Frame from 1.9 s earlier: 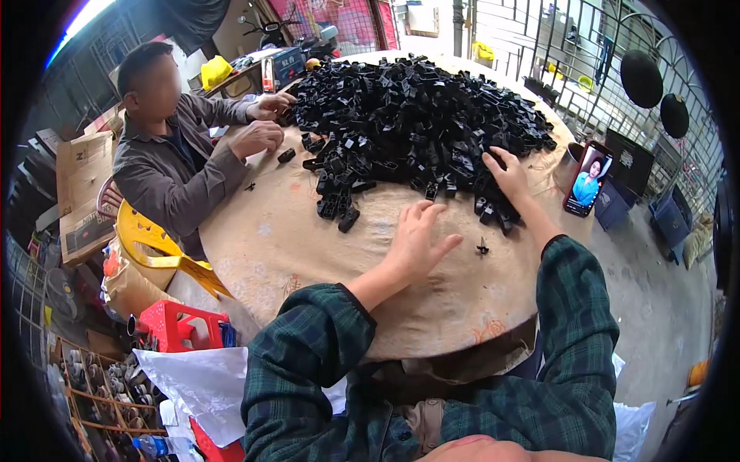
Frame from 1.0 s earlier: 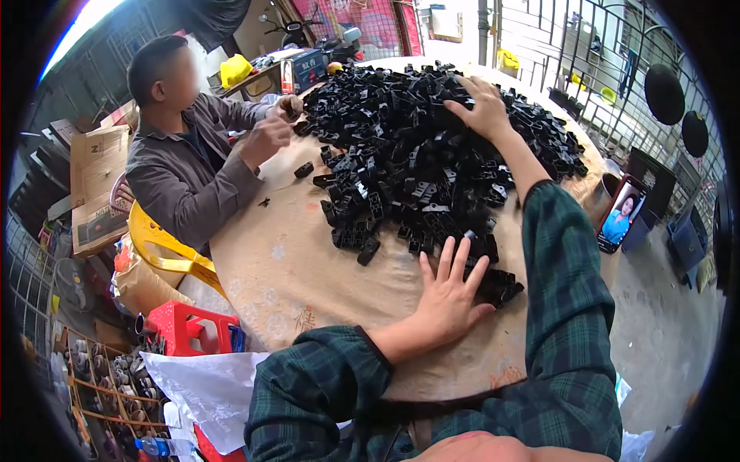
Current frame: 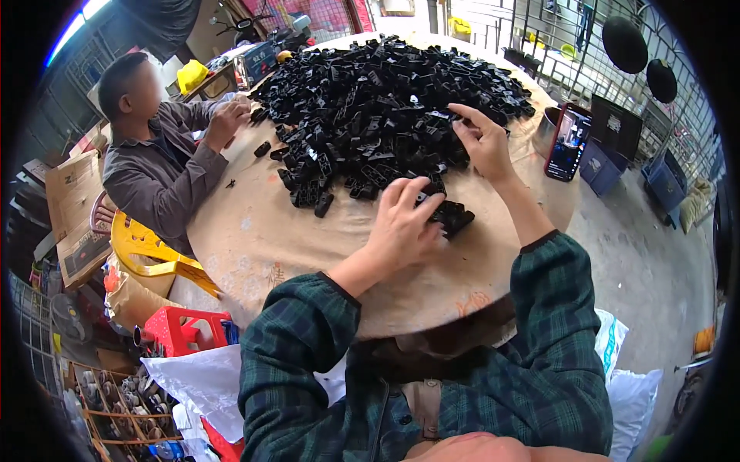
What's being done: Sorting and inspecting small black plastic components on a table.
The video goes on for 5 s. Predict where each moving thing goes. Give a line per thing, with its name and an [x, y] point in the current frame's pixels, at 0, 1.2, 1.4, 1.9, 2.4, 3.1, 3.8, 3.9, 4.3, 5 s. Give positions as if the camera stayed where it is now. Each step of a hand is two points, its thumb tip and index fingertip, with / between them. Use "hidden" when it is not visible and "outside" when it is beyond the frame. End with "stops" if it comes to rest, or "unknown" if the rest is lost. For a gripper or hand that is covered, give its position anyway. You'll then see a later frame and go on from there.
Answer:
black plastic clip: [430, 192] [431, 164] [431, 159] [429, 161] [426, 169] [462, 260] stops
black plastic clip: hidden hidden hidden hidden hidden [424, 185] [415, 176] [416, 176] [417, 171] [419, 183]
left hand: [439, 227]/[441, 198] [410, 170]/[410, 149] [420, 179]/[407, 143] [417, 173]/[404, 145] [415, 171]/[416, 152] [401, 197]/[410, 192] [405, 181]/[409, 166] [404, 180]/[408, 166] [417, 178]/[413, 158] [431, 190]/[422, 170]
right hand: [456, 125]/[453, 111] [429, 174]/[424, 167] [433, 169]/[428, 160] [431, 180]/[432, 165] [423, 187]/[430, 169] [432, 192]/[429, 176] [426, 180]/[418, 168] [426, 179]/[420, 163] [426, 185]/[423, 165] [428, 214]/[409, 177]

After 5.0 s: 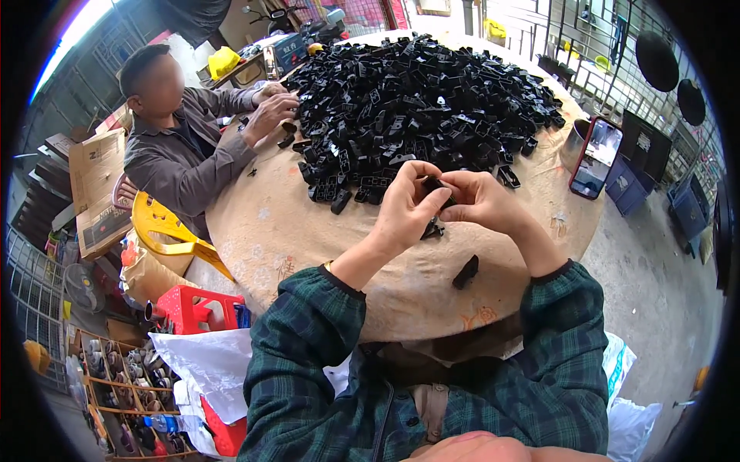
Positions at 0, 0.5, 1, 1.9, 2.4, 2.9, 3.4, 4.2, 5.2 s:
black plastic clip: [435, 188] [473, 263] stops
black plastic clip: [508, 177] [507, 171] [456, 177] [436, 172] [433, 179] [474, 245] stops
black plastic clip: hidden hidden hidden hidden hidden hidden [438, 188] [436, 170] [432, 175]
left hand: [447, 196]/[441, 174] [461, 251]/[461, 220] [413, 228]/[413, 216] [433, 186]/[434, 170] [432, 182]/[433, 167] [471, 248]/[469, 209] [434, 197]/[431, 185] [424, 171]/[426, 157] [428, 182]/[426, 160]
right hand: [443, 221]/[428, 181] [506, 178]/[512, 159] [462, 181]/[455, 162] [449, 188]/[447, 163] [440, 200]/[444, 172] [486, 151]/[484, 130] [479, 132]/[479, 116] [449, 177]/[435, 159] [451, 171]/[440, 163]

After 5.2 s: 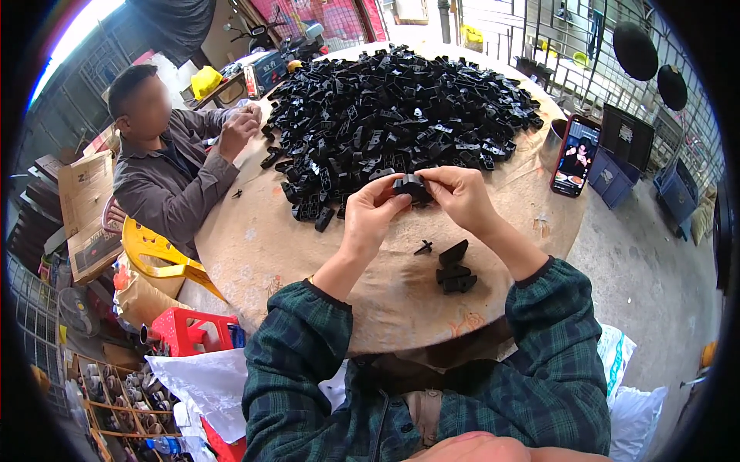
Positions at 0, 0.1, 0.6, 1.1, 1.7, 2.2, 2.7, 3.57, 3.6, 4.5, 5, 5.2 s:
black plastic clip: [410, 187] [408, 186] [403, 191] [434, 262] [431, 267] stops
black plastic clip: hidden hidden hidden hidden [453, 184] [410, 191] [410, 186] [406, 187] [410, 192] [408, 187] [389, 187] [409, 253]
left hand: [406, 195]/[403, 173] [405, 196]/[402, 173] [403, 193]/[401, 169] [444, 272]/[448, 238] [405, 230]/[395, 205] [388, 206]/[393, 188] [388, 208]/[390, 200] [402, 193]/[402, 178] [412, 200]/[408, 182] [403, 197]/[399, 174] [400, 194]/[397, 174] [417, 248]/[418, 230]
right hand: [428, 182]/[417, 175] [429, 181]/[419, 173] [412, 199]/[408, 190] [462, 154]/[458, 149] [456, 190]/[456, 181] [416, 200]/[420, 188] [419, 191]/[423, 184] [415, 179]/[415, 164] [414, 180]/[413, 165] [418, 196]/[412, 177] [447, 150]/[442, 135] [452, 156]/[446, 136]

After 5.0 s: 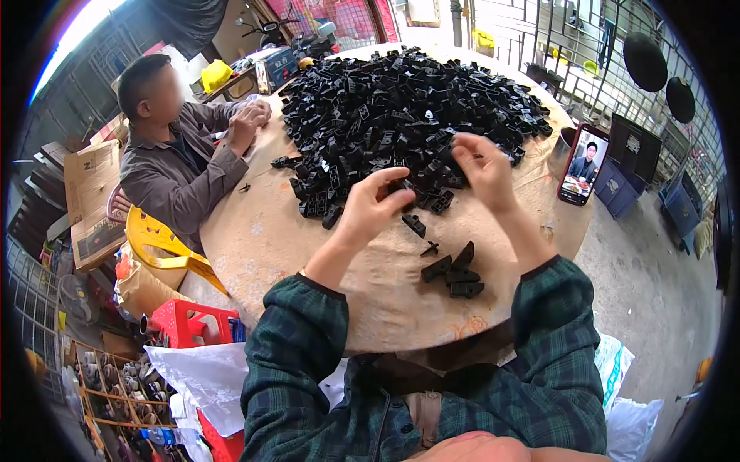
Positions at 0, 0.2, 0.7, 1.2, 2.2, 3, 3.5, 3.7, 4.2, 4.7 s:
black plastic clip: [400, 187] [418, 254] [429, 261] stops
black plastic clip: hidden hidden [413, 198] [416, 181] [418, 185] [413, 257] stops
black plastic clip: [414, 224] [414, 224] [414, 224] [414, 224] [414, 224] [414, 224] [420, 218] [412, 191] [430, 198] [425, 190]
left hand: [410, 195]/[408, 175] [424, 250]/[426, 232] [408, 206]/[416, 187] [420, 200]/[414, 180] [416, 198]/[412, 173] [428, 253]/[420, 245] [430, 219]/[423, 206] [420, 197]/[412, 191] [432, 210]/[426, 189] [421, 200]/[413, 186]
right hand: [458, 153]/[454, 138] [463, 160]/[457, 140] [451, 191]/[442, 175] [425, 197]/[422, 180] [428, 194]/[431, 182] [453, 194]/[442, 189] [471, 172]/[474, 164] [462, 203]/[460, 179] [435, 183]/[433, 172] [433, 181]/[420, 179]

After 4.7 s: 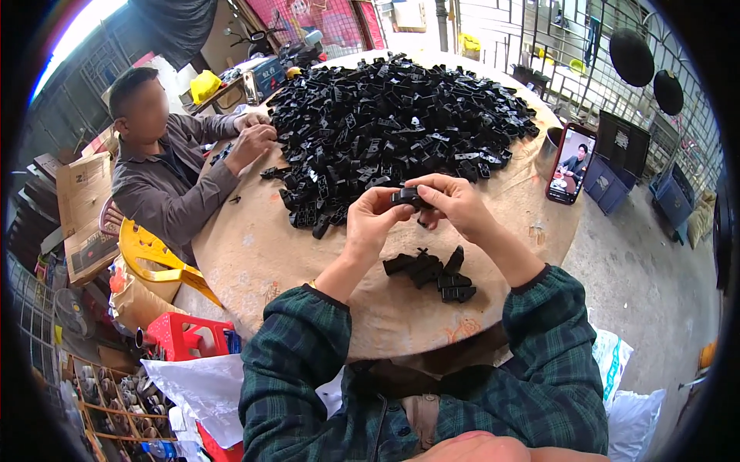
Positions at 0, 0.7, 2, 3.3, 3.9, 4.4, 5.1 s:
black plastic clip: [410, 198] [410, 201] [437, 261] stops
black plastic clip: hidden hidden [430, 209] [416, 190] [419, 200] [406, 201] [440, 273]
left hand: [409, 206]/[400, 193] [411, 211]/[406, 195] [437, 223]/[435, 206] [409, 204]/[407, 185] [407, 199]/[416, 184] [408, 203]/[409, 189] [406, 208]/[409, 189]
right hand: [419, 188]/[408, 186] [421, 189]/[419, 189] [455, 171]/[456, 152] [421, 196]/[420, 174] [415, 208]/[411, 175] [409, 222]/[399, 189] [486, 167]/[490, 157]

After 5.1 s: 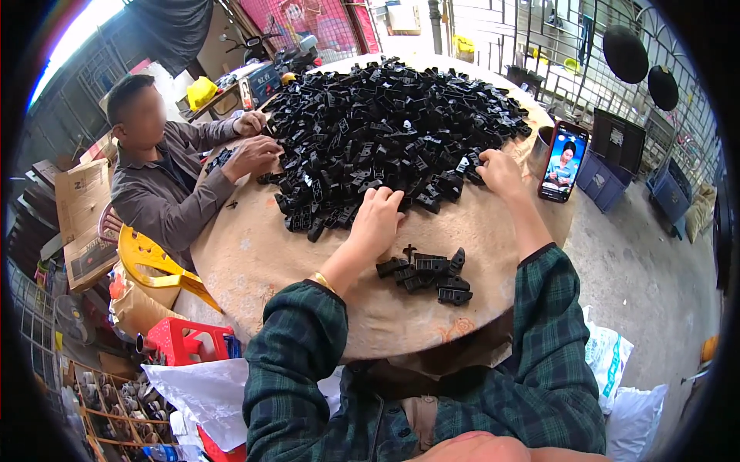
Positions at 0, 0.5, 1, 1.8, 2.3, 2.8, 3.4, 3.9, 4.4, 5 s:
black plastic clip: [391, 199] [413, 203] [401, 191] [402, 195] [406, 225] [439, 272] stops
black plastic clip: hidden hidden hidden hidden hidden [423, 199] [402, 199] [404, 196] [403, 189] [403, 189]
left hand: [400, 210]/[402, 191] [408, 205]/[407, 194] [396, 196]/[399, 189] [406, 205]/[405, 188] [419, 230]/[420, 213] [424, 215]/[432, 201] [410, 207]/[402, 195] [406, 207]/[400, 184] [402, 204]/[397, 189] [404, 200]/[399, 183]
right hand: [479, 168]/[482, 157] [430, 208]/[418, 199] [408, 197]/[400, 179] [416, 203]/[406, 183] [472, 143]/[468, 140] [447, 174]/[448, 163] [446, 186]/[451, 173] [416, 205]/[405, 183] [418, 200]/[409, 178] [420, 201]/[411, 176]

